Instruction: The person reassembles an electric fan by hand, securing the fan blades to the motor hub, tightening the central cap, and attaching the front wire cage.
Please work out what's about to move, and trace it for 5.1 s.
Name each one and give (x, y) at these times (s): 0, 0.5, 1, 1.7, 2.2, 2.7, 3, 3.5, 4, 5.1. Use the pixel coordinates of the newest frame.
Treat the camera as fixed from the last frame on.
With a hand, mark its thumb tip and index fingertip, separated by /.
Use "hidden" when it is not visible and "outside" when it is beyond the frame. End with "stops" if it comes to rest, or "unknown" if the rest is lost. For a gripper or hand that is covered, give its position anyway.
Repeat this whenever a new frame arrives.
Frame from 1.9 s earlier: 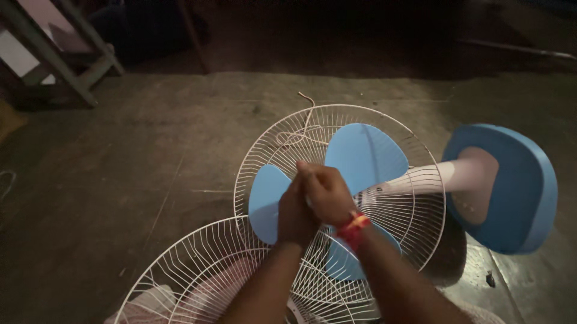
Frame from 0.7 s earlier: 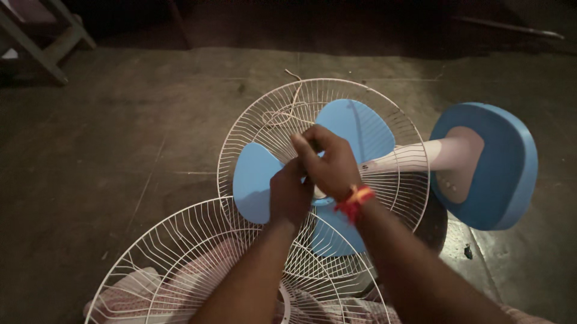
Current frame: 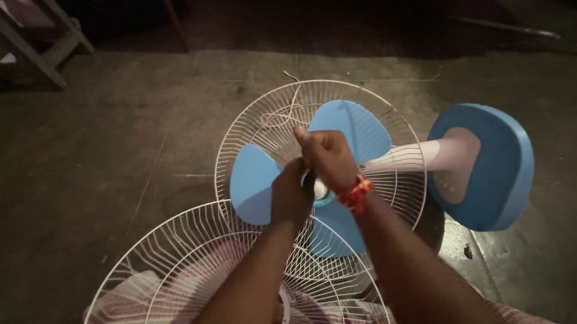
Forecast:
white wire front fan cage: (236, 275) (236, 275) (236, 275) (236, 275) (236, 275) (236, 275) (236, 275) (236, 275) (236, 275) (277, 273)
green-handled screwdriver: hidden hidden (313, 151) (322, 159) (321, 160) (321, 160) (324, 162) (409, 157) (549, 253) (513, 290)
left hand: (314, 170)/(312, 157) (314, 157)/(310, 160) (316, 163)/(313, 168) (318, 170)/(312, 171) (319, 167)/(315, 149) (315, 164)/(310, 159) (317, 170)/(307, 161) (310, 178)/(305, 165) (388, 206)/(390, 174) (226, 248)/(221, 213)
right hand: (301, 128)/(313, 161) (307, 135)/(311, 163) (302, 126)/(301, 143) (301, 131)/(304, 150) (282, 134)/(294, 153) (306, 154)/(319, 148) (313, 170)/(315, 148) (414, 149)/(406, 128) (517, 214)/(511, 213) (503, 229)/(496, 228)

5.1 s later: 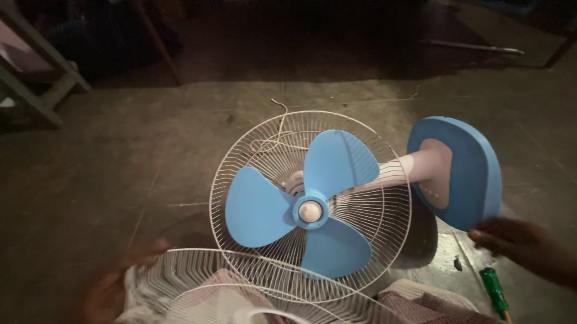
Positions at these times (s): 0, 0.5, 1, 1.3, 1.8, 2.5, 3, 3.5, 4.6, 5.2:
white wire front fan cage: (257, 297) (297, 212) (308, 207) (306, 210) (306, 210) (305, 203) (303, 205) (308, 209) stops
left hand: (212, 278)/(206, 243) (214, 183)/(205, 182) (213, 206)/(214, 209) (216, 205)/(212, 201) (218, 199)/(214, 195) (216, 195)/(200, 196) (210, 202)/(212, 201) (214, 209)/(219, 212) (219, 206)/(208, 206) (220, 205)/(206, 204)
right hand: (476, 235)/(471, 235) (388, 173)/(387, 164) (382, 191)/(404, 174) (382, 192)/(396, 176) (378, 195)/(397, 178) (383, 195)/(400, 177) (385, 193)/(403, 179) (387, 194)/(396, 176) (383, 195)/(400, 181) (383, 193)/(401, 173)

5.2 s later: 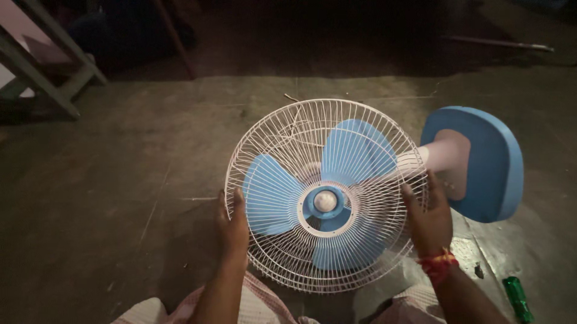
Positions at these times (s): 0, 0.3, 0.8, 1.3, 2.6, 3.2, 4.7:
left hand: (237, 191)/(222, 190) (238, 191)/(224, 191) (228, 193)/(233, 192) (226, 195)/(238, 192) (164, 208)/(195, 180) (146, 237)/(208, 191) (139, 250)/(199, 206)
right hand: (404, 186)/(424, 167) (402, 188)/(422, 167) (411, 184)/(418, 175) (427, 182)/(433, 178) (555, 176)/(506, 163) (497, 205)/(426, 174) (518, 217)/(440, 187)

